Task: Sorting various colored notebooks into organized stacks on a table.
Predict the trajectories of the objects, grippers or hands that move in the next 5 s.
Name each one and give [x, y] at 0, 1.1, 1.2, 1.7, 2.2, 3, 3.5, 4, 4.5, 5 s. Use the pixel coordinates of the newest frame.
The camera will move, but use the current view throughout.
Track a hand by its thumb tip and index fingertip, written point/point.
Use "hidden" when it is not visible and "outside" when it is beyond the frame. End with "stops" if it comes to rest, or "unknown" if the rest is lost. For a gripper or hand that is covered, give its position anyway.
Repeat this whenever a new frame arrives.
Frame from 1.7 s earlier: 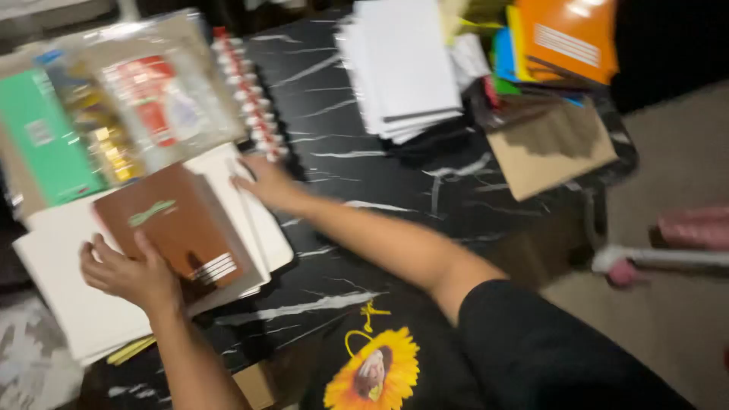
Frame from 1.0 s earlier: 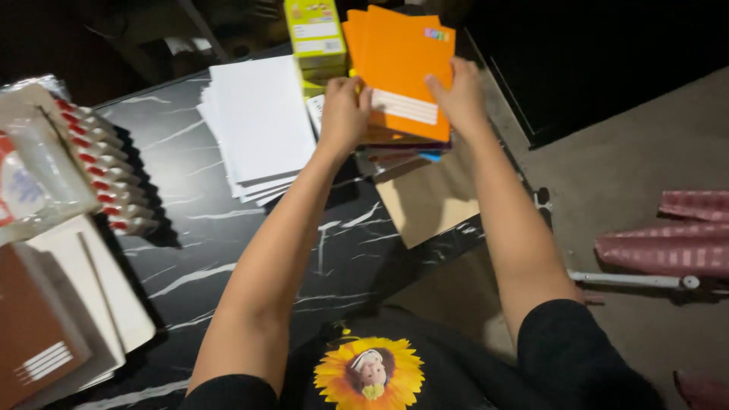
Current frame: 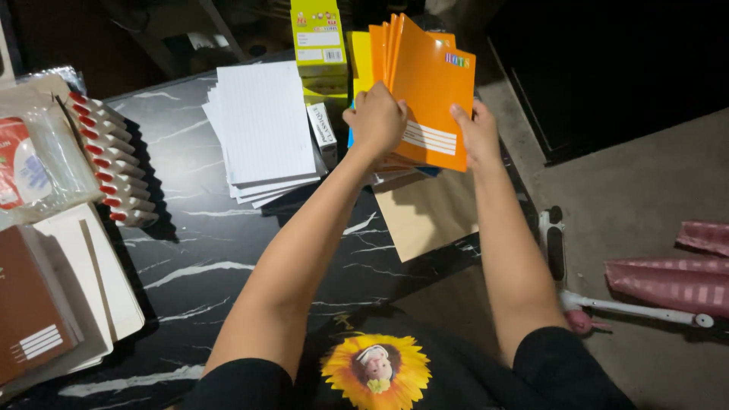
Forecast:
stack of orange notebooks: [428, 95] [262, 229] [267, 227] [237, 262] [215, 250] stops
stack of yellow notebooks: [361, 59] [361, 59] [361, 59] [361, 59] [399, 92] [416, 73] [471, 41] [443, 53] [444, 56] [439, 60]
purple notebook: hidden hidden hidden hidden hidden hidden [435, 27] [424, 27] [414, 27] [381, 30]
left hand: [403, 105]/[385, 98] [259, 241]/[237, 219] [254, 244]/[242, 228] [220, 263]/[198, 256] [278, 172]/[252, 149] [394, 94]/[378, 56] [396, 85]/[403, 41] [382, 77]/[377, 34] [384, 93]/[378, 61] [375, 102]/[371, 90]
right hand: [453, 107]/[455, 103] [299, 232]/[297, 207] [301, 233]/[302, 221] [283, 238]/[285, 223] [431, 70]/[445, 59] [430, 81]/[432, 77] [464, 51]/[485, 9] [449, 71]/[475, 22] [445, 66]/[461, 27] [436, 77]/[442, 53]

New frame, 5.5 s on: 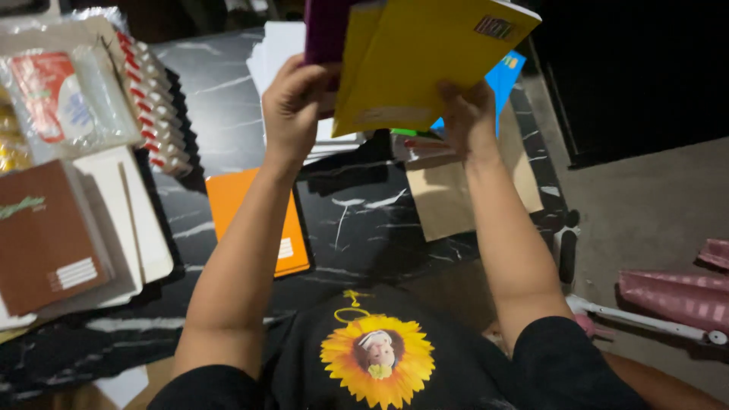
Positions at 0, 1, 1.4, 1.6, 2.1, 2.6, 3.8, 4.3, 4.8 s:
stack of yellow notebooks: [424, 66] [362, 224] [380, 223] stops
purple notebook: [326, 32] [300, 104] [304, 104] [312, 99] stops
stack of blue notebooks: [501, 82] [501, 82] [501, 82] [501, 82] [493, 63] [556, 9] [560, 52] [442, 212] [435, 202]
left hand: [324, 92]/[330, 74] [268, 111]/[258, 85] [272, 117]/[252, 89] [369, 96]/[366, 74] [439, 77]/[424, 73] [458, 72]/[443, 16] [459, 91]/[446, 49] [426, 229]/[410, 211] [421, 216]/[404, 195]
right hand: [444, 87]/[449, 62] [377, 222]/[387, 207] [413, 162]/[429, 163] [510, 79]/[530, 70] [483, 85]/[511, 72] [549, 43]/[544, 19] [517, 90]/[561, 55] [465, 222]/[463, 198] [456, 212]/[456, 191]

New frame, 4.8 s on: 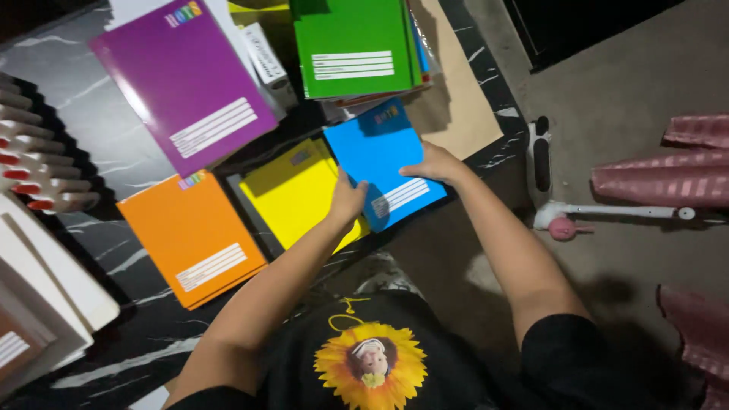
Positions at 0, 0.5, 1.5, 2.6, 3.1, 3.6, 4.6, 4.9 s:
stack of blue notebooks: [384, 164] [342, 166] stops
stack of green notebooks: [355, 43] outside outside [257, 153] [271, 165] [271, 193] outside outside
left hand: [367, 184]/[347, 164] [265, 36]/outside [302, 36]/[278, 36] [269, 183]/[235, 151] [274, 178]/[253, 155] [285, 200]/[265, 182] [31, 144]/outside [63, 97]/[40, 87]
right hand: [401, 173]/[398, 149] [310, 13]/outside [368, 20]/[362, 22] [324, 158]/[319, 140] [321, 160]/[322, 140] [323, 192]/[326, 181] [203, 177]/[206, 174] [292, 163]/[291, 160]

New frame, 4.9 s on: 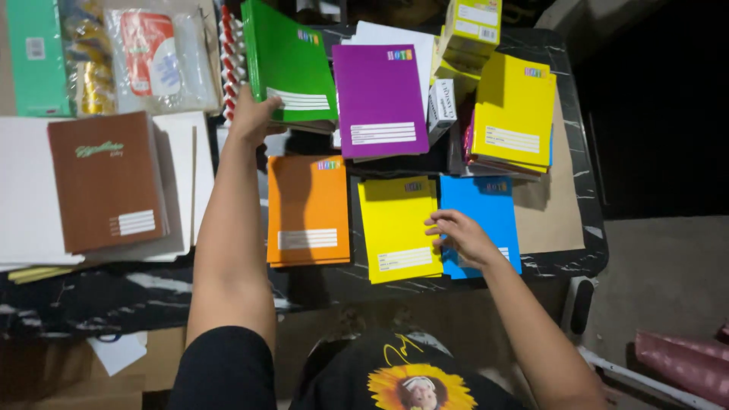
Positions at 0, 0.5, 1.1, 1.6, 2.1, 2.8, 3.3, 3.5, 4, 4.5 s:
stack of green notebooks: [290, 68] [260, 77] [283, 243] [292, 233] [294, 227] [284, 221] [232, 224] stops
pair of yellow notebooks: [514, 109] [514, 109] [514, 109] [514, 109] [514, 109] [514, 109] [514, 109] [495, 128] [518, 132] [478, 197]
left hand: [278, 97]/[262, 82] [245, 114]/[220, 83] [257, 305]/[250, 277] [263, 289]/[254, 273] [269, 284]/[246, 263] [267, 263]/[234, 244] [421, 178]/[417, 165] [463, 159]/[451, 138] [460, 159]/[464, 141] [417, 221]/[408, 193]
right hand: [439, 222]/[433, 217] [445, 232]/[437, 226] [312, 260]/[309, 246] [314, 249]/[313, 241] [316, 246]/[320, 233] [327, 233]/[338, 218] [526, 149]/[543, 140] [515, 145]/[532, 138] [530, 158]/[523, 153] [506, 230]/[510, 221]

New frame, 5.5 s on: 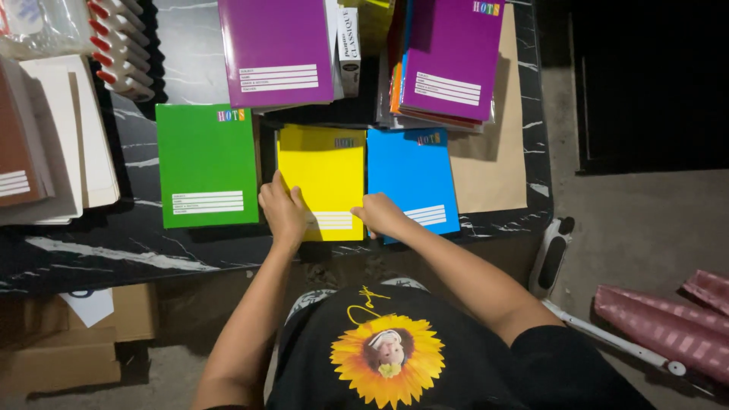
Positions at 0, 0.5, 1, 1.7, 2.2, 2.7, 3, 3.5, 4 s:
pair of yellow notebooks: [321, 182] [325, 180] [292, 156] stops
purple notebook: [452, 57] [452, 57] [445, 43] outside [248, 7] [226, 27] stops
blue notebook: hidden hidden hidden outside outside [423, 34] [464, 53] [413, 185] [375, 185]
yellow notebook: hidden hidden hidden hidden [389, 40] [389, 40] [389, 40] [416, 45] [406, 39]
left hand: [296, 190]/[278, 171] [309, 183]/[286, 161] [402, 75]/[395, 57] [330, 44]/[311, 6] [231, 53]/[216, 36] [366, 76]/[367, 52] [384, 75]/[359, 58] [383, 76]/[362, 65] [375, 74]/[358, 64]
right hand: [353, 209]/[370, 227] [377, 159]/[388, 166] [460, 68]/[473, 73] [427, 19]/[427, 10] [284, 61]/[290, 40] [454, 72]/[469, 76] [496, 96]/[501, 91] [440, 200]/[438, 196] [447, 83]/[454, 84]

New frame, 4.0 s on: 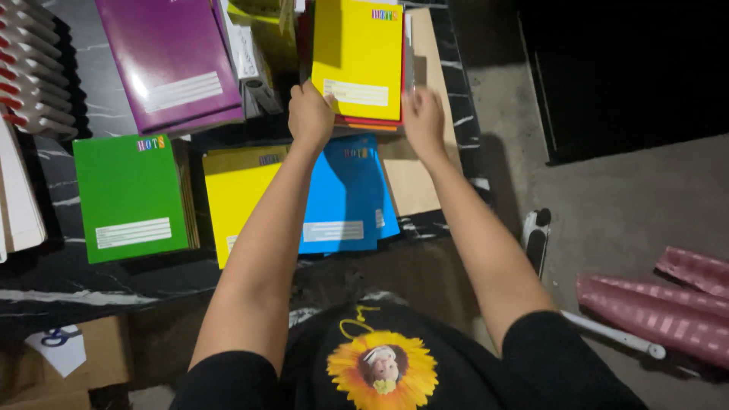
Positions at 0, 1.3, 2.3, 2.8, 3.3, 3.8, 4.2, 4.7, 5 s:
yellow notebook: [357, 59] [283, 171] [227, 215] stops
red notebook bunched with orange and green ones: hidden [366, 80] [366, 80] [369, 78] [381, 81] [391, 78] [390, 82] [401, 83] [397, 86]
left hand: [331, 96]/[313, 88] [260, 235]/[244, 209] [301, 192]/[293, 169] [346, 106]/[335, 93] [317, 107]/[302, 85] [323, 118]/[317, 95] [333, 113]/[320, 110] [325, 109]/[320, 110] [324, 116]/[306, 92]
right hand: [404, 97]/[411, 97] [331, 189]/[342, 159] [347, 133]/[354, 122] [399, 98]/[418, 96] [403, 102]/[406, 100] [413, 100]/[416, 97] [416, 106]/[416, 102] [425, 107]/[429, 102] [422, 112]/[422, 106]

